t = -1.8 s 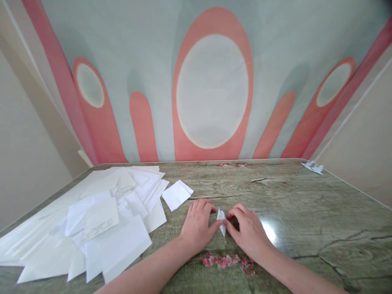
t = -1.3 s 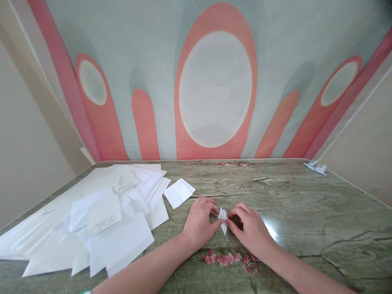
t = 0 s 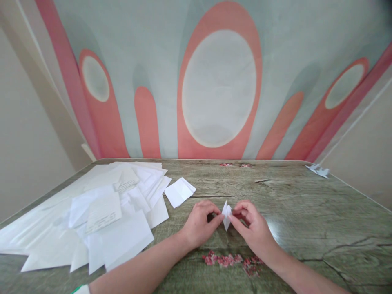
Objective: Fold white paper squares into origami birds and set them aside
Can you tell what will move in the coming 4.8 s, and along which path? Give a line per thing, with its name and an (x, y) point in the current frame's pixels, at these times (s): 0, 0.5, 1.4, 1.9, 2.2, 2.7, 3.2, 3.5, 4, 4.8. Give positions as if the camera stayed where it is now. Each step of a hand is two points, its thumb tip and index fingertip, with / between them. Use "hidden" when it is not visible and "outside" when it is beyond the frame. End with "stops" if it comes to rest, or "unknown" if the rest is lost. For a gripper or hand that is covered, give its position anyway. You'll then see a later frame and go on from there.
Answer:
small white folded origami bird: (227, 215) (227, 214) (224, 215) (224, 212) (231, 206) (229, 214) (227, 217) (226, 216) (227, 215) (226, 213)
left hand: (223, 216)/(221, 220) (224, 214)/(224, 217) (223, 209)/(220, 217) (223, 212)/(222, 215) (224, 212)/(220, 202) (225, 228)/(231, 219) (223, 224)/(227, 226) (223, 224)/(226, 226) (226, 225)/(229, 226) (224, 217)/(224, 221)
right hand: (231, 217)/(234, 216) (230, 215)/(230, 221) (227, 221)/(230, 230) (228, 218)/(229, 224) (233, 212)/(235, 216) (237, 220)/(237, 227) (233, 223)/(232, 230) (233, 223)/(231, 226) (232, 223)/(232, 226) (231, 215)/(234, 221)

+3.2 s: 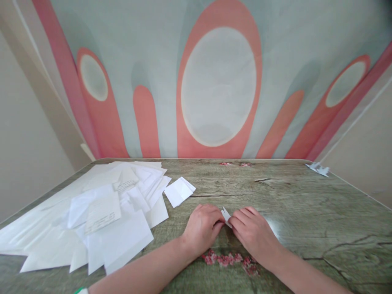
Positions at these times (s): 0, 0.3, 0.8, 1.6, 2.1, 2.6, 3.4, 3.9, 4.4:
small white folded origami bird: (227, 216) (226, 216) (227, 215) (226, 212) (225, 213) (225, 212) (225, 211) (224, 209) (224, 207)
left hand: (223, 224)/(227, 226) (223, 224)/(226, 226) (226, 225)/(229, 226) (224, 217)/(225, 221) (224, 218)/(224, 220) (225, 218)/(222, 214) (225, 223)/(226, 221) (225, 224)/(229, 218) (227, 229)/(228, 217)
right hand: (233, 223)/(233, 230) (233, 222)/(231, 226) (232, 223)/(232, 226) (231, 215)/(234, 221) (230, 214)/(233, 218) (230, 214)/(232, 217) (229, 213)/(233, 216) (236, 214)/(228, 215) (235, 220)/(227, 218)

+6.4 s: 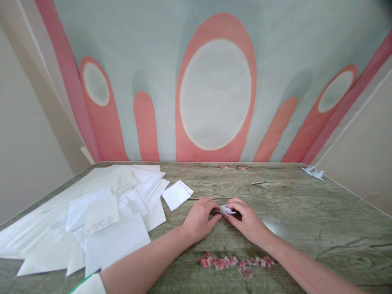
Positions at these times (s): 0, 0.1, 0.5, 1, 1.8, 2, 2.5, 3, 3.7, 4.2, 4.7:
small white folded origami bird: (226, 210) (225, 210) (226, 209) (224, 210) (223, 214) (223, 217) (224, 217) (222, 219) (220, 219) (220, 218) (220, 215)
left hand: (219, 217)/(219, 214) (219, 217)/(220, 211) (222, 213)/(224, 208) (220, 207)/(222, 210) (218, 213)/(222, 216) (218, 215)/(222, 217) (220, 216)/(220, 217) (222, 219)/(220, 220) (223, 217)/(222, 220) (224, 216)/(223, 220) (224, 213)/(222, 218)
right hand: (226, 215)/(226, 214) (226, 214)/(225, 215) (226, 214)/(227, 218) (226, 215)/(226, 219) (227, 212)/(227, 218) (225, 220)/(227, 222) (225, 217)/(228, 221) (227, 216)/(224, 215) (227, 214)/(224, 218) (227, 213)/(226, 218) (228, 211)/(228, 215)

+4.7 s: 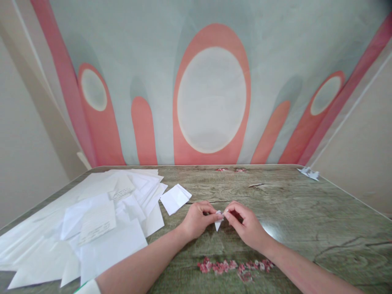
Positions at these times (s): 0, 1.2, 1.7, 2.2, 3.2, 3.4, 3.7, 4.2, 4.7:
left hand: (223, 217)/(220, 221) (223, 214)/(220, 220) (221, 215)/(219, 220) (220, 211)/(218, 216) (219, 209)/(217, 213) (219, 210)/(217, 213) (220, 211)/(218, 214) stops

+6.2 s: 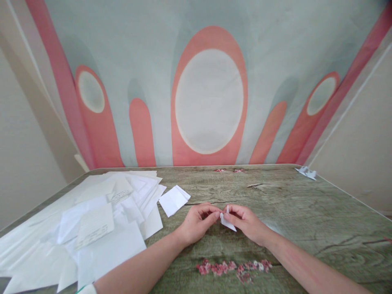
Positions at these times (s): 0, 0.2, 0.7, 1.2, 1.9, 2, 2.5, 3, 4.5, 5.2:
right hand: (225, 215)/(228, 221) (225, 215)/(228, 221) (225, 217)/(229, 225) (224, 219)/(228, 224) (225, 218)/(228, 224) (224, 218)/(228, 224) (225, 219)/(228, 224) (225, 218)/(228, 222) (224, 218)/(223, 216) (225, 213)/(224, 214)

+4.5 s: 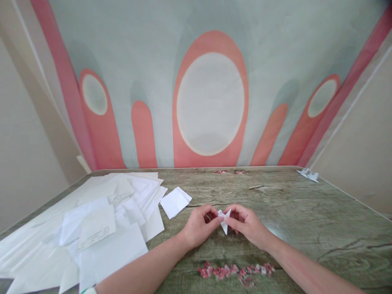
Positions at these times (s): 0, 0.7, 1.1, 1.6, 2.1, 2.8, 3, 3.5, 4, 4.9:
small white folded origami bird: (224, 220) (223, 218) (225, 220) (228, 211) (228, 210) (221, 211) (221, 211) (223, 213) (223, 214) (224, 211)
left hand: (224, 219)/(219, 221) (219, 216)/(218, 218) (218, 224)/(225, 222) (218, 225)/(223, 217) (215, 222)/(218, 214) (219, 216)/(220, 218) (220, 217)/(221, 219) (221, 221)/(225, 222) (221, 220)/(223, 221) (222, 219)/(216, 209)
right hand: (226, 220)/(225, 218) (227, 215)/(226, 216) (229, 213)/(229, 218) (231, 218)/(234, 218) (229, 218)/(232, 214) (229, 216)/(225, 219) (229, 215)/(231, 215) (227, 221)/(228, 223) (226, 220)/(226, 224) (229, 213)/(232, 227)

